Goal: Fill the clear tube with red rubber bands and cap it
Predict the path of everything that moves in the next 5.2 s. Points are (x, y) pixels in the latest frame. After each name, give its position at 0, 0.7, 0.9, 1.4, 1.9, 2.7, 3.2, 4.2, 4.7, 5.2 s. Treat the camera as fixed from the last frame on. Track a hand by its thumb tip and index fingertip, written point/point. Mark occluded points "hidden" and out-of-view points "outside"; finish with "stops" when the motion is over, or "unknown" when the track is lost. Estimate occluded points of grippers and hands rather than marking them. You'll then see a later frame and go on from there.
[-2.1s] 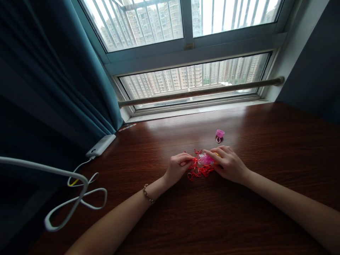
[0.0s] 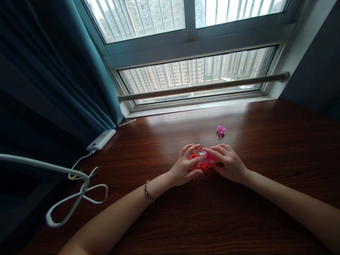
clear tube with layered colored bands: (211, 158) (214, 161) (208, 154) (181, 147) (181, 150) (187, 155) (187, 158) (212, 146) (220, 150) (213, 160)
bunch of red rubber bands: (201, 166) (201, 166) (201, 166) (196, 162) (195, 159) (197, 159) (192, 170) (192, 170) (195, 160) (196, 160)
left hand: (203, 173)/(207, 159) (206, 179)/(203, 152) (201, 167)/(198, 150) (178, 157)/(174, 145) (178, 160)/(175, 147) (182, 166)/(180, 152) (184, 170)/(183, 154) (187, 170)/(181, 149) (193, 166)/(190, 155) (195, 160)/(193, 160)
right hand: (215, 161)/(204, 149) (209, 171)/(214, 151) (208, 163)/(211, 149) (201, 168)/(200, 165) (202, 156)/(201, 155) (205, 147)/(200, 149) (196, 159)/(191, 156) (211, 138)/(211, 140) (212, 155)/(212, 144) (214, 165)/(209, 152)

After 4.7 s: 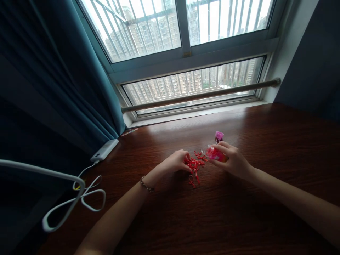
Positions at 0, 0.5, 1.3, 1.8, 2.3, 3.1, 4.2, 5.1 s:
clear tube with layered colored bands: (217, 154) (212, 165) (211, 166) (212, 163) (212, 163) (213, 164) (214, 160) (181, 150)
left hand: (193, 171)/(190, 161) (195, 165)/(193, 165) (200, 166)/(199, 165) (199, 164)/(201, 162) (198, 164)/(198, 158) (199, 164)/(203, 163) (203, 169)/(202, 154) (181, 160)/(177, 151)
right hand: (210, 160)/(209, 149) (213, 170)/(208, 157) (211, 172)/(208, 160) (211, 168)/(208, 158) (212, 169)/(209, 158) (211, 170)/(208, 159) (215, 166)/(212, 155) (198, 179)/(193, 163)

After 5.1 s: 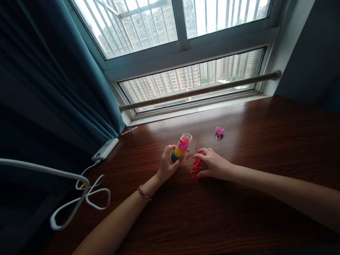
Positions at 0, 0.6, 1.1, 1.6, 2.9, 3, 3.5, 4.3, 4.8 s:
clear tube with layered colored bands: (181, 147) (183, 147) (182, 148) (187, 152) (187, 151) (186, 150) (194, 158) (223, 148) (217, 151)
bunch of red rubber bands: (195, 167) (195, 163) (200, 150) (198, 150) (196, 152) (197, 156) (197, 156) (199, 155) (204, 155)
left hand: (182, 157)/(177, 148) (182, 157)/(179, 147) (182, 157)/(179, 147) (184, 160)/(184, 149) (186, 161)/(184, 149) (185, 160)/(183, 149) (191, 173)/(189, 154) (200, 158)/(199, 149) (198, 156)/(199, 156)
right hand: (199, 175)/(194, 159) (201, 164)/(199, 166) (203, 143)/(203, 143) (201, 146)/(203, 146) (201, 152)/(196, 135) (203, 148)/(198, 134) (195, 165)/(191, 154) (218, 148)/(219, 144) (215, 158)/(215, 149)

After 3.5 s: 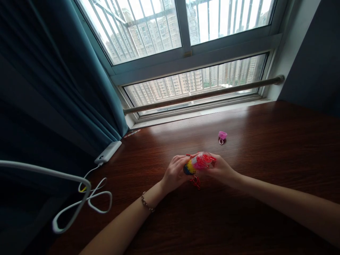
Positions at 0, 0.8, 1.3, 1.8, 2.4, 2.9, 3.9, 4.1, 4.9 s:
clear tube with layered colored bands: (198, 163) (227, 154) (221, 157) (221, 161) stops
bunch of red rubber bands: (195, 181) (202, 160) (207, 160) (208, 159) (212, 157) (211, 158) (214, 157) (210, 156) (204, 169)
left hand: (194, 179)/(192, 160) (203, 163)/(202, 153) (201, 160)/(202, 161) (203, 159)/(204, 159) (211, 157)/(208, 148) (210, 157)/(209, 155) (214, 163)/(213, 146) (207, 154)/(208, 144) (214, 164)/(218, 158)
right hand: (198, 171)/(194, 160) (222, 153)/(223, 150) (219, 164)/(218, 155) (221, 165)/(218, 153) (218, 168)/(216, 157) stops

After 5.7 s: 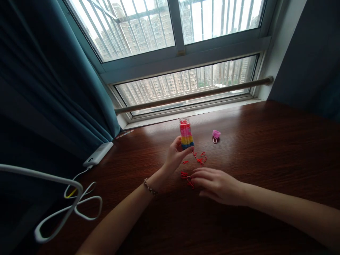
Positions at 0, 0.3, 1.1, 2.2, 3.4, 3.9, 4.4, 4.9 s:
clear tube with layered colored bands: (186, 135) (176, 147) (175, 155) (176, 155) (186, 158) (185, 158) (187, 162) (187, 159)
bunch of red rubber bands: (194, 164) (198, 158) (188, 163) (195, 165) (196, 152) (194, 150) (202, 173) (202, 173)
left hand: (194, 150)/(190, 142) (181, 159)/(177, 149) (175, 162)/(175, 151) (173, 163)/(175, 151) (183, 167)/(185, 154) (185, 167)/(185, 154) (188, 171)/(188, 158) (189, 173)/(185, 156)
right hand: (202, 195)/(192, 183) (190, 195)/(179, 190) (194, 177)/(190, 173) (199, 167)/(198, 170) (201, 151)/(196, 151) (201, 156)/(197, 149) (199, 159)/(197, 153) (195, 163)/(196, 145)

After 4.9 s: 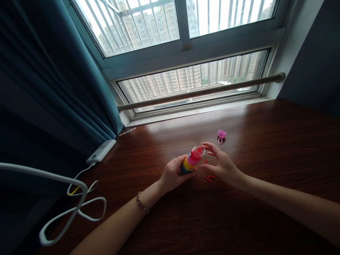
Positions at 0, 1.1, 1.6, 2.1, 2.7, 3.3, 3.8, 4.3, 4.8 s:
clear tube with layered colored bands: (192, 160) (236, 155) (235, 156) (236, 159) (228, 170) (228, 168) (232, 167) (225, 170) (189, 140)
bunch of red rubber bands: (209, 176) (210, 168) (214, 178) (211, 177) (217, 168) (219, 166) (222, 162) (229, 155) (193, 132)
left hand: (193, 176)/(190, 157) (207, 165)/(207, 166) (211, 181)/(215, 178) (209, 179)/(208, 177) (213, 168)/(214, 168) (208, 168)/(215, 162) (210, 169)/(211, 154) (227, 189)/(223, 168) (192, 148)/(186, 139)
right hand: (201, 166)/(202, 147) (237, 151)/(236, 146) (236, 153)/(234, 147) (233, 156)/(231, 148) (224, 175)/(219, 164) (224, 174)/(220, 163) (225, 171)/(222, 160) (229, 170)/(223, 160) (218, 135)/(224, 133)

